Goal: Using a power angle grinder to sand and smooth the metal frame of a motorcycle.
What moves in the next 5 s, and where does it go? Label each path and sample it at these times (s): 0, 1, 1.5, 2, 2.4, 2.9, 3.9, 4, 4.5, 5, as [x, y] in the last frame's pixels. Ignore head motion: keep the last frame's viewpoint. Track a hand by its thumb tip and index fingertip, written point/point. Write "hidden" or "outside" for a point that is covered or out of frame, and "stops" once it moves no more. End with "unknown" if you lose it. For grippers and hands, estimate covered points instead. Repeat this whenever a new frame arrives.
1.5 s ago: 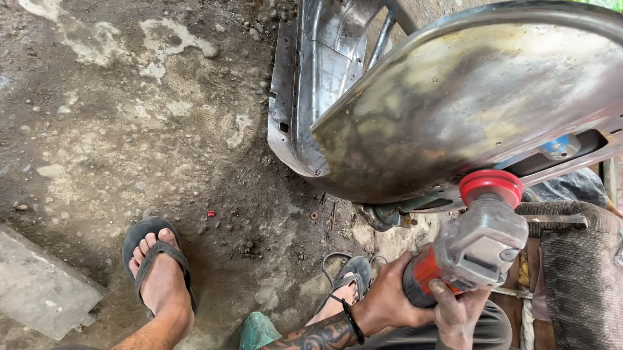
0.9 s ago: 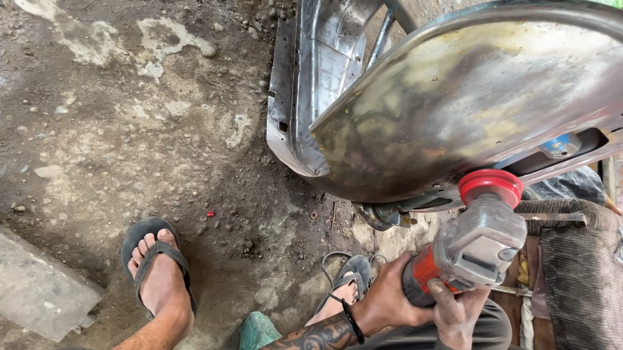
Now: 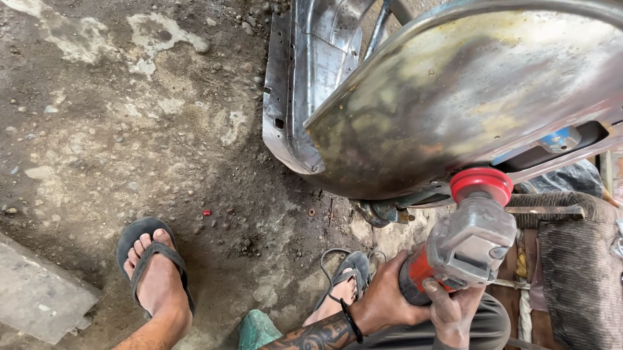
red and grey angle grinder: [462, 241] [467, 241] [465, 242] [462, 242] [461, 242] [456, 241] [449, 240] [449, 241] [447, 242] [444, 238]
left hand: [441, 305]/[428, 259] [439, 306]/[428, 253] [439, 304]/[428, 254] [436, 305]/[428, 251] [435, 303]/[427, 250] [430, 301]/[424, 247] [428, 303]/[417, 256] [426, 303]/[416, 258] [426, 300]/[417, 257] [425, 298]/[409, 254]
right hand: [426, 281]/[457, 241] [430, 282]/[472, 239] [427, 280]/[458, 242] [423, 280]/[461, 242] [424, 279]/[452, 248] [418, 278]/[458, 245] [411, 279]/[461, 242] [410, 278]/[454, 244] [409, 278]/[441, 245] [409, 275]/[429, 246]

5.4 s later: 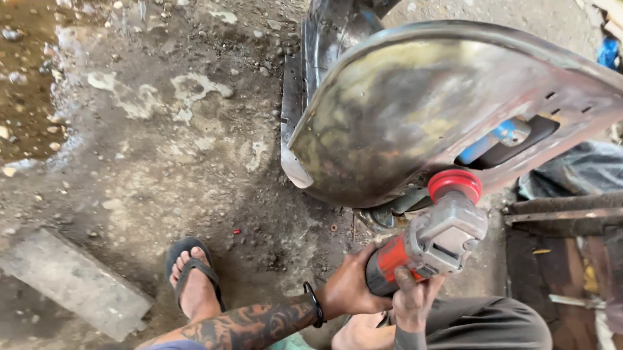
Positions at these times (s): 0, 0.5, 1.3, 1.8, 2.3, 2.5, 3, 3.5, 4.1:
red and grey angle grinder: [434, 235] [415, 238] [414, 238] [415, 236] [419, 237] [419, 237] [420, 238] [421, 236] [425, 236]
left hand: [398, 299]/[391, 247] [377, 288]/[377, 236] [370, 287]/[370, 244] [372, 287]/[373, 245] [377, 286]/[377, 244] [380, 287]/[377, 249] [380, 285]/[381, 244] [383, 286]/[384, 241] [389, 288]/[387, 241]
right hand: [401, 268]/[439, 250] [379, 263]/[380, 257] [378, 268]/[425, 251] [380, 266]/[427, 241] [383, 268]/[429, 243] [384, 270]/[432, 244] [385, 272]/[433, 252] [385, 270]/[433, 242] [388, 270]/[447, 243]

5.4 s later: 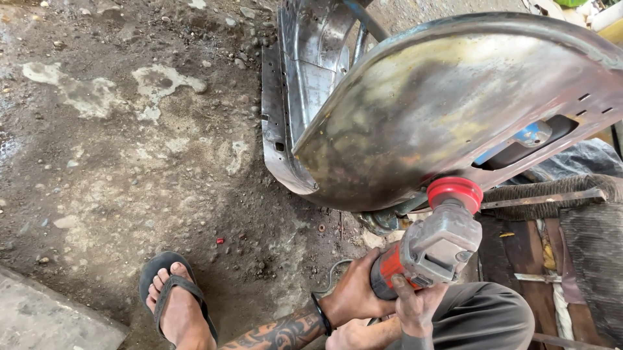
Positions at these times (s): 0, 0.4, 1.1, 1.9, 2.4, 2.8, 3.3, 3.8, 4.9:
red and grey angle grinder: [431, 242] [436, 243] [439, 243] [438, 239] [436, 239] [431, 241] [433, 242] [435, 241] [450, 236]
right hand: [397, 277]/[439, 240] [401, 277]/[448, 242] [404, 278]/[451, 247] [400, 277]/[455, 242] [400, 276]/[457, 243] [396, 277]/[443, 239] [398, 280]/[448, 241] [400, 279]/[439, 243] [413, 276]/[459, 238]

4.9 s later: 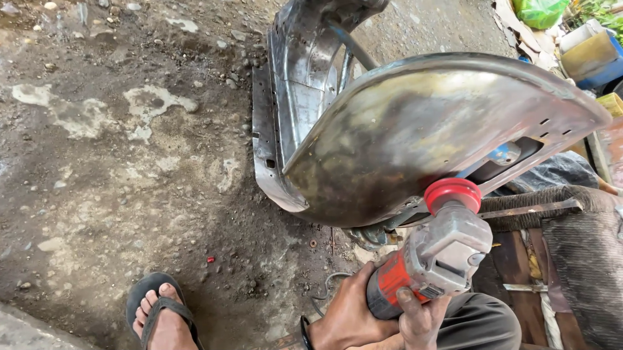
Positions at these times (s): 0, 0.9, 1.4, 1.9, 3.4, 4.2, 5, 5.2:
left hand: [404, 317]/[393, 261] [405, 317]/[391, 268] [404, 314]/[389, 277] [398, 318]/[392, 266] [403, 312]/[396, 262] [405, 312]/[393, 272] [403, 315]/[396, 260] [405, 312]/[396, 259]
right hand: [403, 291]/[445, 252] [396, 287]/[430, 248] [407, 283]/[457, 244] [396, 293]/[437, 255] [406, 287]/[448, 250] [406, 286]/[451, 248] [402, 293]/[446, 257] [399, 293]/[430, 260]

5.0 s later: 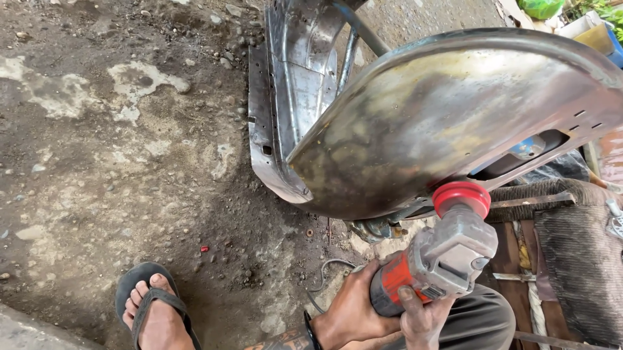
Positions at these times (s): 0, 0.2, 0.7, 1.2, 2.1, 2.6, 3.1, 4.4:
red and grey angle grinder: [441, 251] [441, 249] [434, 251] [437, 253] [451, 258] [497, 302] [496, 319] [442, 295]
left hand: [409, 315]/[401, 257] [410, 313]/[400, 256] [408, 313]/[397, 259] [409, 316]/[399, 261] [428, 325]/[417, 262] outside/[452, 297] outside/[462, 321] outside/[463, 323]
right hand: [404, 289]/[450, 252] [401, 289]/[433, 255] [395, 290]/[427, 254] [399, 289]/[439, 251] [414, 296]/[447, 261] [474, 342]/[457, 295] outside/[473, 306] [405, 334]/[402, 294]

